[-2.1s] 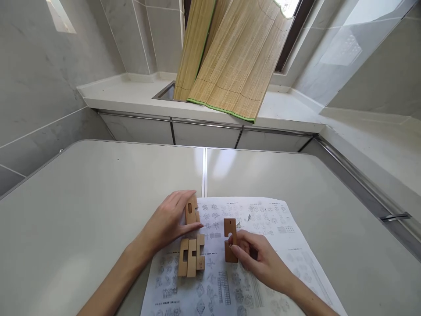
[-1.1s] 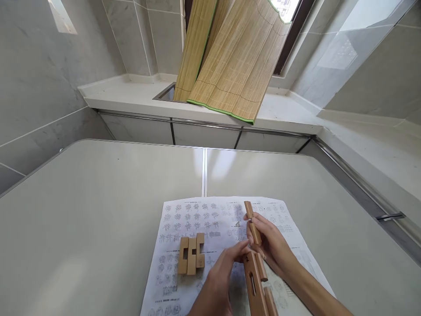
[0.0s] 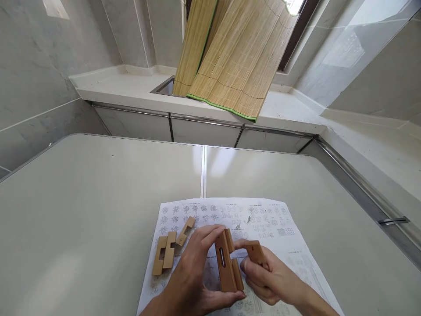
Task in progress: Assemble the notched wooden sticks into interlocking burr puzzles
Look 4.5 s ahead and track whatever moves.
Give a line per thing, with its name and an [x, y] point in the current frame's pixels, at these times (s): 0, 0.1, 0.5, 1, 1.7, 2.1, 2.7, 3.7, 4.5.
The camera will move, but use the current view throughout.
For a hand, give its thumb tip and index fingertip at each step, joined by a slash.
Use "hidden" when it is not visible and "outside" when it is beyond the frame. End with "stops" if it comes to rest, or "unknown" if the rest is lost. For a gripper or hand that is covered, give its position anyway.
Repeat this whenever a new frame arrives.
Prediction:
dark wooden slat with oval slot: [224, 261] [224, 261] [223, 258] [219, 247] [223, 256] [227, 262] [226, 266] [229, 270] [222, 257]
dark notched wooden slat: [233, 259] [233, 260] [238, 262] [244, 269] [250, 281] [251, 288] [250, 293] [253, 298] [243, 272]
dark notched wooden slat: [257, 257] [255, 264] [254, 262] [260, 261] [263, 268] [263, 271] [262, 274] [261, 278] [256, 258]
left hand: [240, 296]/[224, 231] [240, 294]/[226, 232] [236, 301]/[218, 225] [222, 286]/[216, 219] [220, 299]/[226, 227] [224, 310]/[231, 231] outside/[231, 235] outside/[235, 244] [231, 311]/[224, 232]
right hand: [244, 260]/[231, 255] [241, 284]/[228, 266] [245, 267]/[252, 279] [255, 273]/[254, 275] [261, 284]/[257, 287] [258, 289]/[256, 288] [255, 289]/[258, 295] [255, 299]/[261, 300] [246, 263]/[246, 271]

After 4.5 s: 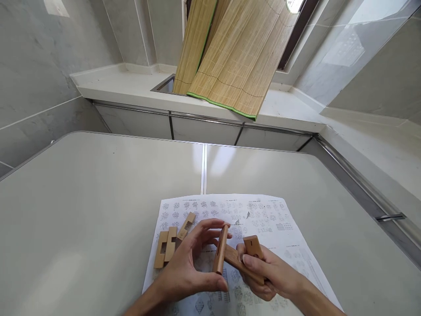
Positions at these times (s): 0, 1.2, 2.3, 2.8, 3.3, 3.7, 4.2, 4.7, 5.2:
dark wooden slat with oval slot: [221, 249] [221, 252] [224, 260] [225, 260] [225, 260] [226, 263] [236, 279] [235, 279] [234, 260]
dark notched wooden slat: [241, 265] [243, 268] [245, 273] [245, 274] [245, 273] [245, 275] [242, 281] [243, 282] [241, 262]
dark notched wooden slat: [254, 251] [255, 253] [258, 255] [258, 255] [258, 255] [258, 256] [256, 263] [257, 263] [260, 257]
left hand: [230, 298]/[224, 226] [229, 303]/[226, 229] outside/[230, 233] outside/[230, 232] outside/[231, 233] outside/[233, 234] outside/[243, 245] outside/[240, 245] [225, 251]/[229, 244]
right hand: [244, 256]/[244, 264] [245, 258]/[243, 266] [247, 264]/[244, 270] [246, 265]/[243, 269] [246, 263]/[243, 267] [246, 265]/[245, 270] [243, 276]/[238, 279] [244, 277]/[241, 281] [243, 260]/[247, 272]

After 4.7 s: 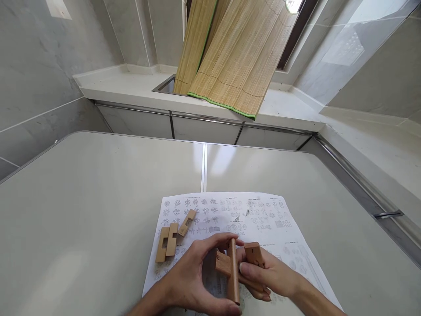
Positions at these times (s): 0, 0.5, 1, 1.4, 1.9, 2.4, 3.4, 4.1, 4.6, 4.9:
dark wooden slat with oval slot: [234, 271] [233, 253] [231, 256] [230, 257] [230, 255] [226, 246] [224, 242] [220, 248] [232, 252] [231, 256]
dark notched wooden slat: [241, 275] [239, 255] [238, 257] [237, 257] [237, 255] [236, 247] [219, 256] [222, 263] [223, 267] [222, 271]
dark notched wooden slat: [255, 257] [258, 251] [256, 252] [255, 253] [254, 252] [258, 237] [255, 248] [235, 246] [227, 252] [225, 256]
left hand: outside/[238, 239] [224, 244]/[228, 238] [232, 246]/[230, 264] [231, 249]/[231, 265] [230, 245]/[228, 263] [224, 240]/[224, 252] [217, 229]/[217, 243] [219, 232]/[221, 244] [220, 235]/[222, 250] [219, 235]/[220, 250]
right hand: [242, 269]/[239, 274] [241, 253]/[245, 265] [235, 257]/[239, 270] [235, 259]/[236, 272] [237, 258]/[236, 266] [262, 220]/[244, 238] [256, 237]/[250, 237] [245, 238]/[233, 235] [239, 245]/[226, 243] [238, 249]/[234, 257]

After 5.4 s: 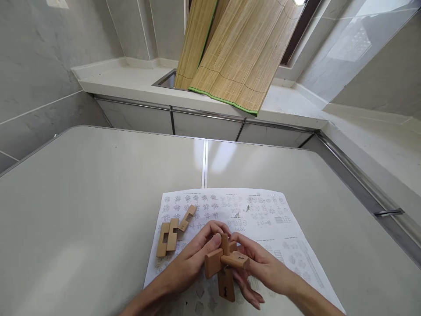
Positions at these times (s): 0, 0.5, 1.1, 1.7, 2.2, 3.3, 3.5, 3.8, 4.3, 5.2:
dark wooden slat with oval slot: [232, 260] [230, 276] [262, 199] [277, 192] stops
dark notched wooden slat: [226, 270] [223, 280] [260, 199] [276, 192] stops
dark notched wooden slat: [219, 259] [217, 272] [259, 203] [276, 195] stops
light wide-notched wooden block: [163, 240] [163, 240] [163, 240] [163, 240] [163, 240] [163, 245] [164, 246] [161, 249] [165, 240] [230, 221]
light narrow-notched wooden block: [172, 235] [172, 235] [172, 235] [172, 235] [172, 235] [172, 239] [171, 244] [169, 247] [173, 238] [237, 215]
light notched wooden block with marking: [188, 219] [188, 219] [188, 219] [188, 219] [188, 219] [186, 223] [183, 231] [180, 236] [183, 235] [257, 231]
left hand: [220, 232]/[225, 246] [224, 237]/[225, 254] [219, 223]/[229, 231] [221, 226]/[227, 237] [224, 231]/[230, 240] [187, 249]/[196, 210] [185, 257]/[197, 216] [181, 273]/[188, 220] [186, 252]/[188, 221] [250, 227]/[243, 202]
right hand: [232, 252]/[226, 258] [236, 271]/[232, 277] [261, 212]/[262, 225] [278, 196]/[280, 201] [271, 199]/[269, 203] [245, 222]/[248, 230] [244, 223]/[246, 231] [243, 223]/[244, 233] [242, 224]/[243, 233] [254, 213]/[251, 222]

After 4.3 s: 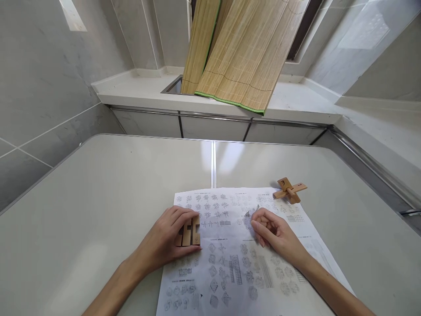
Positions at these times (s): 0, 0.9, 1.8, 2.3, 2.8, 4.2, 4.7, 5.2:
light wide-notched wooden block: [180, 235] [240, 217] [226, 210] [230, 214] [231, 219] [261, 201] [254, 203] [254, 205]
light narrow-notched wooden block: [187, 233] [247, 212] [230, 201] [236, 210] [238, 212] [244, 226] [246, 229] [247, 231]
light notched wooden block with marking: [196, 231] [268, 228] [265, 212] [267, 213] [265, 211] [269, 219] [250, 227] [248, 230]
left hand: [199, 247]/[200, 218] [260, 223]/[252, 200] [227, 188]/[240, 198] [230, 189]/[245, 205] [231, 191]/[255, 202] [260, 248]/[248, 197] [260, 246]/[252, 209] [261, 246]/[253, 212]
right hand: [252, 221]/[253, 230] [264, 210]/[261, 220] [272, 203]/[269, 210] [275, 204]/[269, 209] [275, 204]/[267, 208] [279, 211]/[267, 210] [257, 223]/[250, 219] [253, 229]/[249, 222]

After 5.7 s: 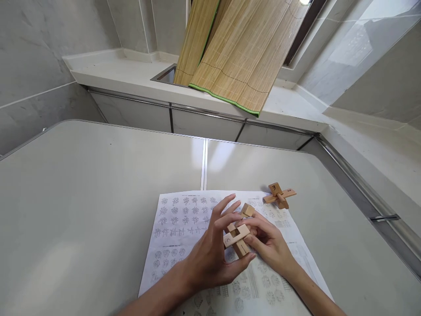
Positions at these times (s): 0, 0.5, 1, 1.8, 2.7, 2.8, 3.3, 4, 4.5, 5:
light wide-notched wooden block: [248, 212] [250, 212] [250, 211] [252, 210] [256, 207] [256, 206] [255, 207] [259, 219] [257, 222] [262, 228]
light narrow-notched wooden block: [238, 241] [238, 242] [241, 247] [241, 242] [244, 234] [243, 234] [232, 216] stops
light notched wooden block with marking: [237, 236] [237, 236] [240, 235] [238, 231] [240, 223] [240, 223] [229, 211] stops
left hand: [249, 256]/[246, 220] [248, 255]/[247, 220] [253, 261]/[254, 230] [254, 260]/[248, 222] [252, 254]/[240, 215] [252, 252]/[240, 214] [242, 230]/[226, 202] stops
right hand: [243, 234]/[237, 228] [244, 234]/[238, 228] [245, 232]/[240, 227] [246, 230]/[240, 222] [249, 225]/[245, 219] [249, 224]/[245, 218] [256, 215]/[254, 213] [257, 215]/[254, 205] [258, 213]/[248, 207] [263, 209]/[253, 213]

